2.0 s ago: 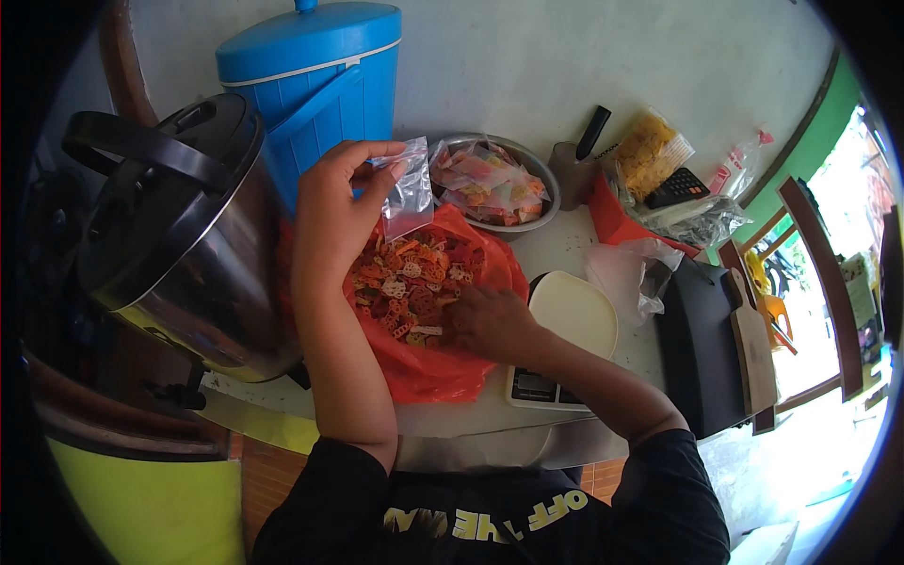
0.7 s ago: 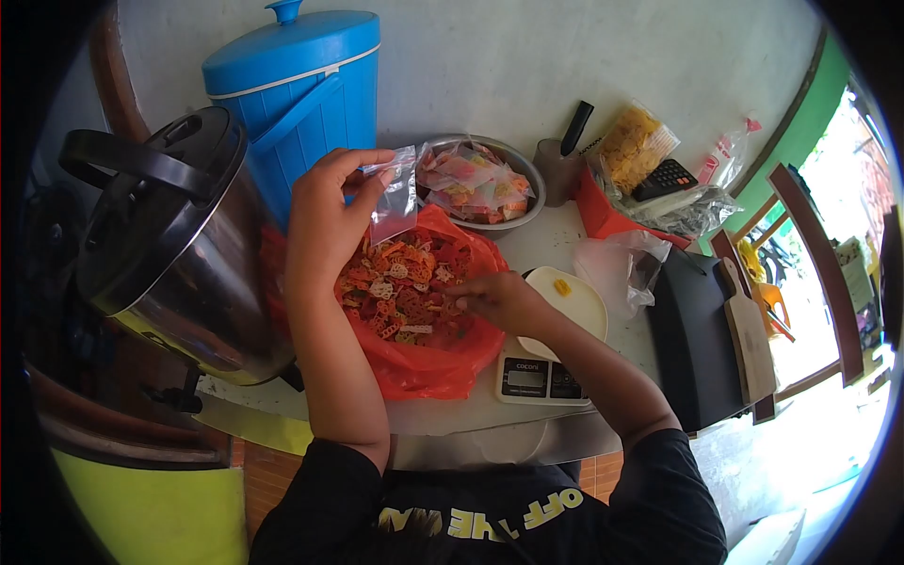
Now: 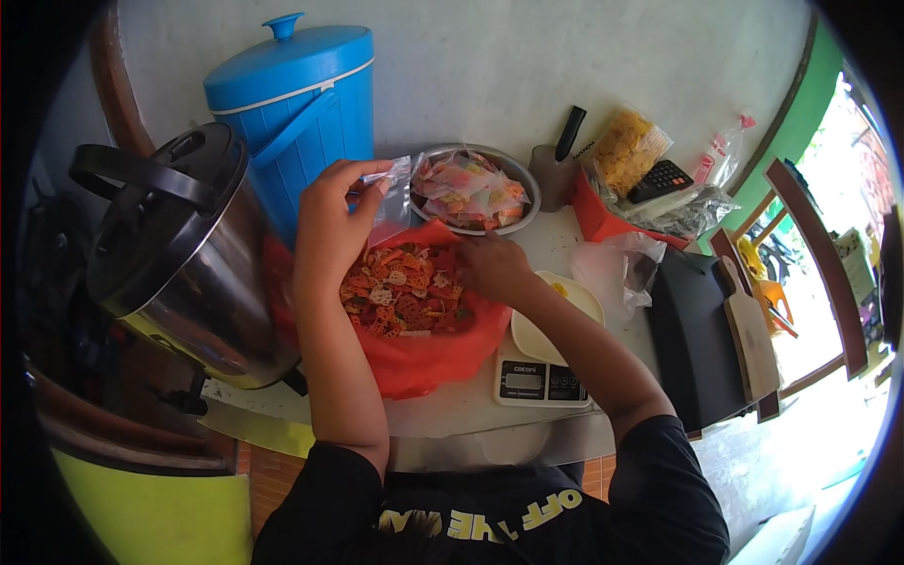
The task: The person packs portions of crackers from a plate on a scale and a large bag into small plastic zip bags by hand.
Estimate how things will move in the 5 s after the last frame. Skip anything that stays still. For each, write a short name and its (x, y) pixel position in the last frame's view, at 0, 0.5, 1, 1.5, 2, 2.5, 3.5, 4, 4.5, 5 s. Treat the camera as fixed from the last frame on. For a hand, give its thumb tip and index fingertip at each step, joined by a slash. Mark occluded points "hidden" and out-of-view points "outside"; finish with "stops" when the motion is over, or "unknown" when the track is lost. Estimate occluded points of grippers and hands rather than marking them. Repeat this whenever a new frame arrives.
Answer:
small clear zip bag: (391, 199) (400, 199) (397, 198) (400, 198) (388, 200) (385, 200) (388, 195) (452, 203) (543, 243) (529, 248)
pale beige lattice cracker: hidden hidden hidden hidden hidden (425, 283) (498, 304) (533, 314) stops
round orange cracker: hidden hidden hidden hidden hidden hidden hidden (566, 304) (580, 317) (580, 317)
left hand: (386, 182)/(386, 164) (395, 184)/(399, 165) (391, 183)/(394, 165) (395, 186)/(396, 166) (382, 183)/(385, 163) (378, 182)/(382, 164) (378, 178)/(381, 162) (448, 184)/(440, 158) (564, 250)/(557, 211) (547, 256)/(541, 215)
right hand: (463, 271)/(455, 254) (450, 275)/(449, 262) (446, 292)/(440, 282) (442, 306)/(437, 287) (432, 292)/(422, 279) (434, 291)/(428, 279) (398, 302)/(377, 286) (568, 288)/(552, 275) (584, 294)/(575, 286) (562, 313)/(560, 296)

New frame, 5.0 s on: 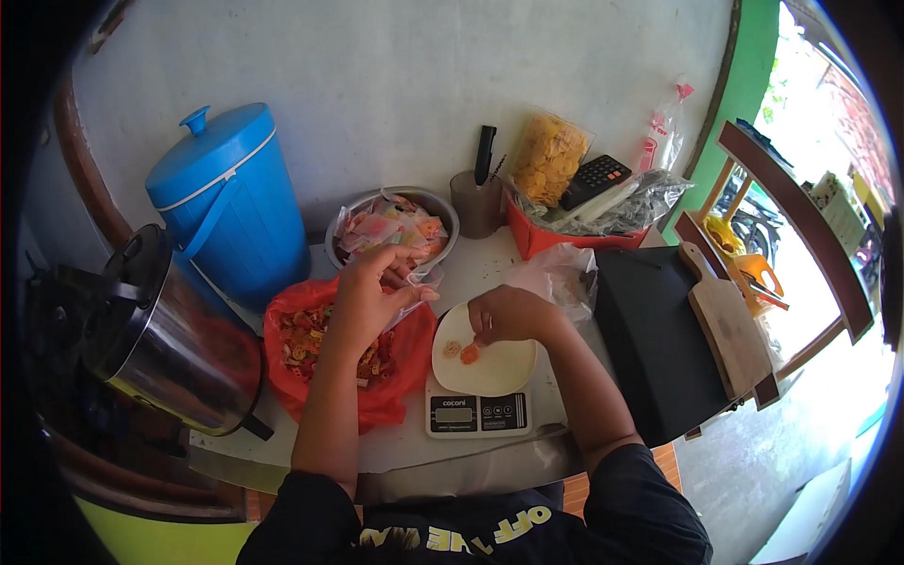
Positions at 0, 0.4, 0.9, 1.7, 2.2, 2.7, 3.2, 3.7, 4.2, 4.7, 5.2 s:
small clear zip bag: (411, 291) (422, 301) (415, 284) (425, 302) (396, 279) (416, 288) (424, 307) (391, 276) (410, 293) (433, 302) (446, 295)
small yellow cracker: (482, 320) (482, 320) (482, 320) (441, 287) (396, 286) (410, 302) (423, 318) (384, 292) (399, 309) hidden hidden
brownish-orange lattice cracker: (479, 340) (451, 281) hidden hidden hidden hidden hidden hidden hidden hidden hidden
pale beige lattice cracker: (451, 349) (451, 349) (451, 349) (451, 349) (451, 349) (451, 349) (451, 349) (451, 349) (470, 258) hidden hidden
round orange cracker: (469, 355) (469, 355) (469, 355) (469, 355) (467, 353) (468, 270) (444, 289) hidden hidden hidden hidden
left hand: (432, 296)/(419, 256) (443, 308)/(436, 265) (426, 286)/(417, 258) (441, 300)/(428, 262) (398, 261)/(392, 248) (427, 289)/(415, 255) (436, 294)/(431, 264) (388, 257)/(380, 243) (422, 290)/(410, 251) (435, 289)/(428, 262) (435, 281)/(430, 276)
right hand: (482, 343)/(479, 327) (464, 287)/(465, 273) (475, 306)/(471, 292) (465, 292)/(457, 279) (474, 348)/(465, 331) (469, 282)/(459, 256) (461, 299)/(463, 282) (454, 340)/(449, 327) (476, 272)/(483, 257) (468, 298)/(458, 288) (467, 284)/(476, 247)

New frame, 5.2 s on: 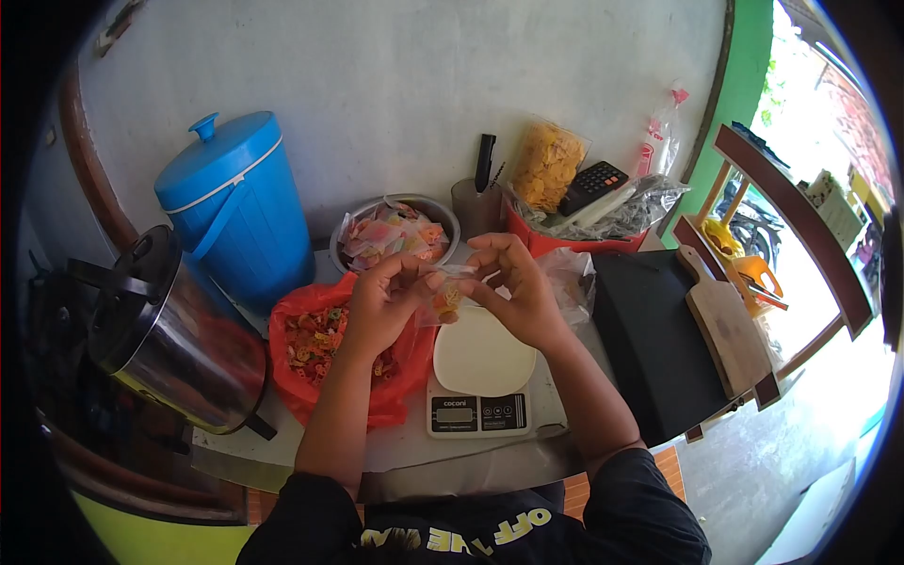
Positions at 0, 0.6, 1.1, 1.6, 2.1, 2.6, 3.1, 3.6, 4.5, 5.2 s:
small clear zip bag: (446, 295) (443, 306) (421, 311) (376, 267) hidden hidden hidden hidden hidden hidden
left hand: (436, 281)/(431, 277) (438, 292)/(426, 289) (374, 286)/(379, 274) (262, 272)/(268, 246) (257, 273)/(262, 249) (253, 273)/(258, 247) (265, 274)/(269, 252) stops
right hand: (466, 284)/(474, 249) (459, 295)/(460, 284) (431, 289)/(434, 281) (386, 282)/(374, 270) (347, 399)/(314, 377) (321, 361)/(317, 336) (338, 429)/(319, 413) (346, 328)/(330, 315) (330, 389)/(325, 387) (383, 395)/(369, 387)

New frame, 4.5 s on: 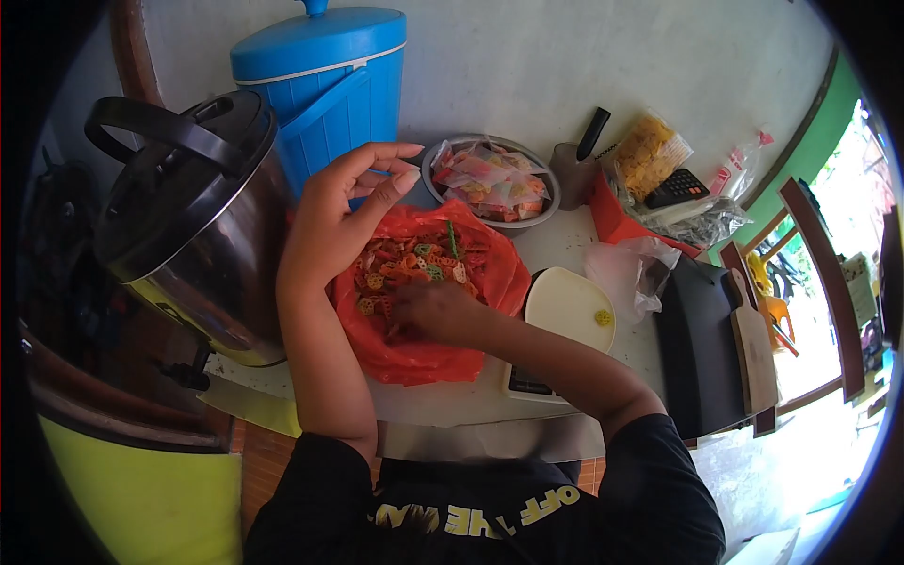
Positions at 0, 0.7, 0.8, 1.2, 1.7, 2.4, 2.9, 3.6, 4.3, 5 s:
yellow wheel cracker: hidden hidden hidden (554, 285) (571, 333) stops
green wheel cracker: hidden hidden hidden hidden hidden hidden hidden (480, 268) (521, 294) (561, 320)
yellow lattice cracker cluster: hidden hidden hidden hidden hidden (443, 238) (428, 248) (404, 283) (404, 283) hidden
left hand: (412, 177)/(412, 154) (412, 175)/(410, 153) (412, 178)/(409, 153) (411, 176)/(409, 152) (407, 173)/(407, 153) (419, 184)/(416, 167) (420, 199)/(414, 180) (417, 196)/(415, 177) (411, 195)/(410, 176) (480, 166)/(473, 145)
right hand: (406, 329)/(398, 325) (469, 344)/(454, 332) (468, 335)/(454, 320) (556, 286)/(548, 272) (387, 299)/(364, 286) (462, 237)/(452, 218) (459, 248)/(445, 226) (481, 254)/(470, 249) (473, 275)/(461, 261) (590, 256)/(581, 250)

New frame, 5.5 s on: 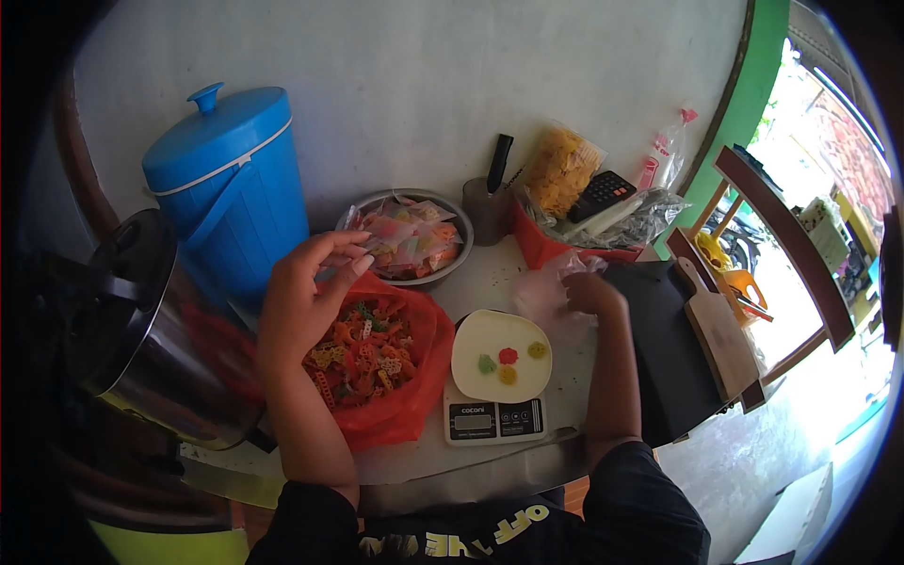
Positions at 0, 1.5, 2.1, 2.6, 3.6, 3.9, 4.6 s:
small clear zip bag: hidden (488, 254) (488, 284) (450, 274) (483, 298) stops
round red cracker: (507, 356) (507, 356) (507, 356) (507, 356) (499, 292) (494, 298) (505, 290)
left hand: (367, 258)/(362, 237) (471, 257)/(470, 244) (477, 289)/(464, 276) (450, 279)/(435, 263) (477, 306)/(473, 286) (483, 305)/(474, 288) (486, 295)/(480, 287)
right hand: (567, 301)/(565, 295) (512, 297)/(502, 280) (509, 295)/(508, 275) (518, 356)/(507, 337) (522, 294)/(520, 279) (519, 310)/(509, 295) (533, 296)/(531, 285)

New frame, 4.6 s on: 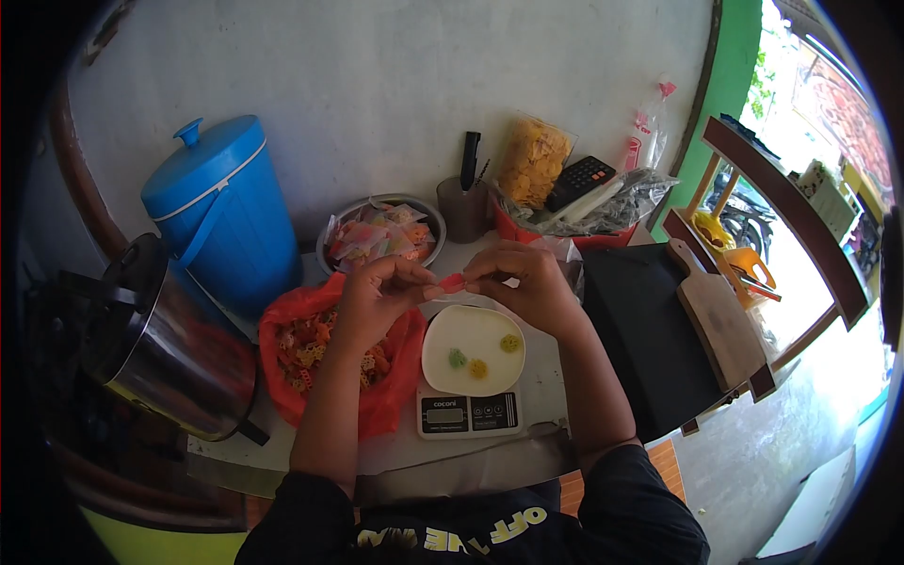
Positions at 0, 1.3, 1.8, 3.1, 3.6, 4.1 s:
small clear zip bag: (434, 292) (411, 279) (414, 290) (408, 295) (424, 312) (398, 286)
yellow-green wheel cracker: (510, 343) (510, 342) (471, 308) hidden hidden hidden
green wheel cracker: (456, 359) (456, 359) (456, 359) hidden (441, 301) (398, 276)
round red cracker: (452, 282) (410, 276) (413, 289) hidden hidden hidden
left hand: (431, 288)/(426, 280) (413, 275)/(395, 258) (421, 286)/(401, 258) (419, 282)/(404, 254) (435, 297)/(426, 270) (401, 273)/(387, 248)
right hand: (476, 286)/(472, 275) (511, 341)/(499, 313) (478, 314)/(472, 290) (463, 300)/(462, 285) (462, 294)/(455, 283) (480, 378)/(465, 354)

